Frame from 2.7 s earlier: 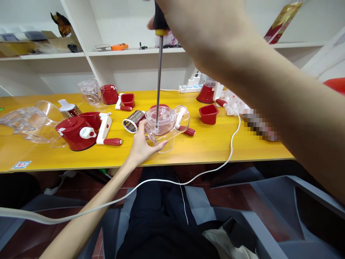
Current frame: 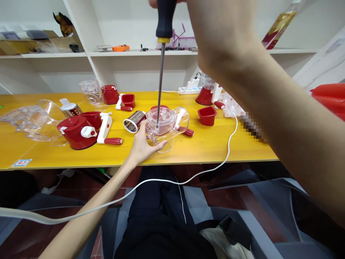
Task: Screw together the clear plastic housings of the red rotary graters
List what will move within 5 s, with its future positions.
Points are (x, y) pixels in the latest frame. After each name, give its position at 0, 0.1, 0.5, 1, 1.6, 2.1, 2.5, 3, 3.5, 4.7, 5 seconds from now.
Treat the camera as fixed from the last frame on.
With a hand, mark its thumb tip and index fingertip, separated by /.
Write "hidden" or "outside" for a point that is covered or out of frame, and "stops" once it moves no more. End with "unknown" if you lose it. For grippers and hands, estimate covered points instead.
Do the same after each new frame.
black and yellow screwdriver: hidden hidden hidden hidden (154, 42) (151, 42) (151, 37) (231, 89) (252, 125) (297, 113) (337, 93)
clear plastic grater housing: (164, 124) (164, 125) (162, 123) (163, 124) (162, 124) (162, 124) (161, 125) (162, 124) (162, 123) (167, 126) (173, 129)
left hand: (167, 141)/(155, 124) (167, 141)/(154, 123) (166, 139)/(153, 119) (166, 139)/(155, 123) (165, 139)/(154, 124) (165, 139)/(153, 124) (165, 139)/(154, 125) (166, 140)/(153, 122) (167, 140)/(150, 123) (172, 134)/(166, 105) (176, 141)/(177, 107)

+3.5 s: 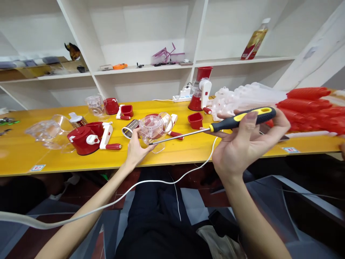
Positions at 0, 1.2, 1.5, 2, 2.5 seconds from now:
black and yellow screwdriver: (211, 128) (230, 119) (236, 108) (197, 88) (196, 86)
clear plastic grater housing: (154, 129) (156, 131) (160, 133) (156, 134) (155, 134)
left hand: (158, 143)/(144, 130) (160, 137)/(154, 114) (162, 143)/(163, 116) (160, 143)/(159, 117) (160, 143)/(158, 117)
right hand: (266, 109)/(270, 109) (294, 107)/(296, 101) (304, 80)/(327, 60) unknown

